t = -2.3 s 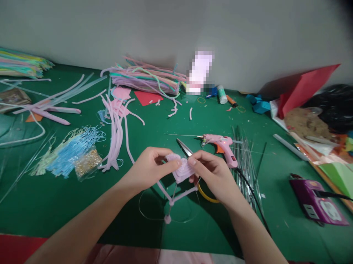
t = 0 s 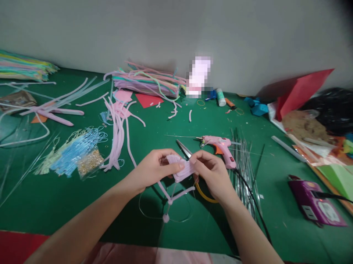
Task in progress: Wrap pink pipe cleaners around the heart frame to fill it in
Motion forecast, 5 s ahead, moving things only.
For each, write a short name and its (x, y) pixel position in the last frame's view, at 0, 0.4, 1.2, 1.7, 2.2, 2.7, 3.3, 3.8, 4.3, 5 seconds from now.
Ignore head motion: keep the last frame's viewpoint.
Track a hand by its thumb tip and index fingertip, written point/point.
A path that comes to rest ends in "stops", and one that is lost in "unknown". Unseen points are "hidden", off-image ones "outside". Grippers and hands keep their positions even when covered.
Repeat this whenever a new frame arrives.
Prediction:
wire heart frame with pink pipe cleaner wrapping: (179, 176) (176, 178) (170, 158) (178, 158) (179, 165) (180, 161) stops
left hand: (187, 166)/(183, 166) (184, 164)/(180, 168) (173, 144)/(169, 152) (172, 143)/(175, 141) (179, 153)/(174, 161) (182, 163)/(183, 158) (182, 160)/(182, 157) (183, 161)/(182, 157) (184, 162)/(185, 157) (184, 161)/(185, 160)
right hand: (189, 160)/(191, 166) (186, 165)/(187, 167) (183, 158)/(184, 156) (193, 151)/(182, 152) (181, 162)/(179, 159) (183, 163)/(182, 158) (182, 161)/(179, 162) (183, 161)/(181, 164) (183, 160)/(181, 166) (182, 163)/(177, 159)

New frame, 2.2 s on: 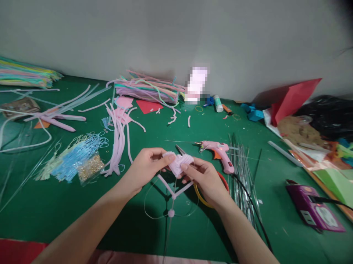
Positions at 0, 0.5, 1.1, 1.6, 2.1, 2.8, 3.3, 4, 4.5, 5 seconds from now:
wire heart frame with pink pipe cleaner wrapping: (178, 170) (180, 166) (180, 166) (181, 166) (181, 167) (181, 168) (181, 169) (179, 173) (179, 170) (188, 154)
left hand: (179, 158)/(174, 167) (181, 168)/(182, 164) (181, 166)/(182, 162) (182, 166)/(182, 162) (184, 167)/(184, 162) (183, 167)/(184, 165) (187, 176)/(186, 169) (183, 162)/(181, 168) (178, 154)/(172, 165) (177, 157)/(177, 165)
right hand: (181, 167)/(178, 164) (182, 168)/(181, 163) (182, 166)/(179, 167) (183, 166)/(180, 169) (182, 166)/(181, 171) (182, 168)/(177, 164) (186, 161)/(182, 165) (193, 162)/(193, 170) (184, 168)/(179, 169) (193, 154)/(186, 156)

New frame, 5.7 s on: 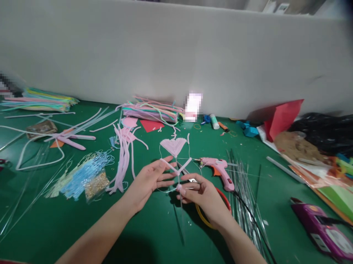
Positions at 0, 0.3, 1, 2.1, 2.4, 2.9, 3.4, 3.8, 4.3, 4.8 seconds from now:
wire heart frame with pink pipe cleaner wrapping: (175, 154) (170, 162) (171, 176) (172, 188) (169, 193) (167, 186) (169, 195) (171, 198) (149, 190) (151, 195)
short pink pipe cleaner piece: (188, 138) (188, 138) (188, 138) (188, 138) (188, 138) (187, 138) (186, 134) (184, 168) (179, 182) (175, 185)
left hand: (167, 162)/(173, 158) (167, 164)/(170, 169) (173, 176)/(173, 176) (174, 176)/(172, 180) (173, 177)/(168, 184) (170, 167)/(168, 178) (177, 184)/(171, 184) (176, 182)/(172, 185) (165, 163)/(171, 180) (173, 167)/(172, 188)
right hand: (180, 190)/(182, 182) (182, 192)/(179, 185) (169, 193)/(174, 196) (173, 181)/(173, 186) (170, 179)/(171, 187) (185, 134)/(190, 135) (185, 138)/(184, 140) (183, 170)/(182, 171) (180, 184)/(177, 181) (177, 184)/(172, 186)

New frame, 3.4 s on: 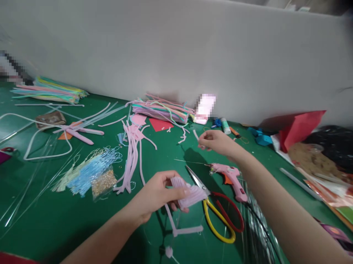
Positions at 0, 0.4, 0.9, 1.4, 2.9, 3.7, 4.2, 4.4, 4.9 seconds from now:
wire heart frame with pink pipe cleaner wrapping: (184, 202) (188, 207) (162, 195) (163, 201) (168, 214) (189, 203) (193, 207) (193, 207) (194, 211)
short pink pipe cleaner piece: (197, 136) (196, 173) (192, 188) (188, 191) (191, 208) (207, 196) (209, 203) (210, 207) (213, 211)
left hand: (194, 192)/(185, 191) (194, 190)/(188, 193) (178, 166)/(186, 187) (186, 172)/(187, 196) (198, 204)/(197, 200) (199, 197)/(192, 194) (198, 194)/(192, 191) (198, 194)/(192, 189) (200, 197)/(197, 194)
right hand: (197, 141)/(196, 142) (199, 177)/(197, 177) (197, 192)/(194, 189) (195, 193)/(189, 194) (182, 203)/(184, 210) (200, 194)/(197, 194) (210, 202)/(208, 204) (211, 207)/(211, 210) (213, 212)/(213, 215)

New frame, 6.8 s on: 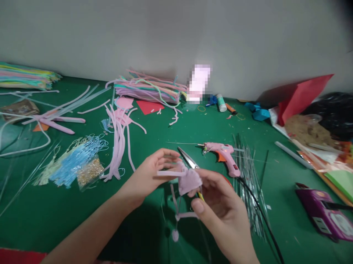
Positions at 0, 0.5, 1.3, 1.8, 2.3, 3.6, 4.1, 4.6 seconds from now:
wire heart frame with pink pipe cleaner wrapping: (184, 188) (186, 188) (187, 192) (189, 194) (186, 191) (187, 192) (186, 192) (182, 194)
short pink pipe cleaner piece: (171, 174) (178, 163) (181, 169) (178, 170) (176, 168) (187, 175) (179, 164) (178, 168)
left hand: (185, 171)/(179, 160) (183, 169)/(189, 168) (193, 181)/(191, 176) (195, 183)/(194, 180) (193, 178)/(191, 175) (186, 175)/(187, 176) (180, 174)/(180, 181) (181, 176)/(190, 167)
right hand: (189, 196)/(192, 174) (197, 184)/(191, 172) (208, 189)/(196, 185) (205, 179)/(204, 179) (200, 181)/(198, 178) (193, 183)/(192, 181) (190, 185)/(187, 183) (186, 189)/(185, 188)

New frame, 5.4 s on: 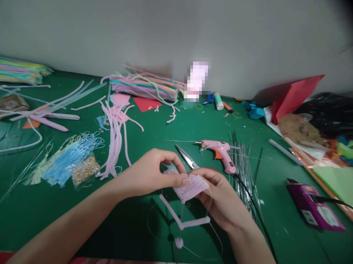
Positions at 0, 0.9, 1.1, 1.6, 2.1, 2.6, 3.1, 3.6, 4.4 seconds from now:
wire heart frame with pink pipe cleaner wrapping: (185, 195) (185, 195) (185, 180) (187, 172) (190, 181) (190, 187) (186, 182) (187, 188) (184, 190)
short pink pipe cleaner piece: hidden hidden hidden (209, 152) (210, 157) (215, 167) (207, 168) (211, 175) (200, 182)
left hand: (192, 180)/(184, 179) (193, 184)/(180, 180) (188, 164)/(181, 156) (191, 166)/(190, 165) (190, 169)/(187, 170) (192, 173)/(189, 170) (189, 168)/(185, 167) (190, 175)/(188, 174) (191, 179)/(184, 175)
right hand: (192, 178)/(190, 177) (188, 179)/(188, 180) (194, 168)/(186, 167) (188, 173)/(194, 162) (205, 163)/(204, 164) (210, 170)/(204, 170) (202, 171)/(202, 167) (208, 178)/(203, 176) (198, 182)/(196, 180)

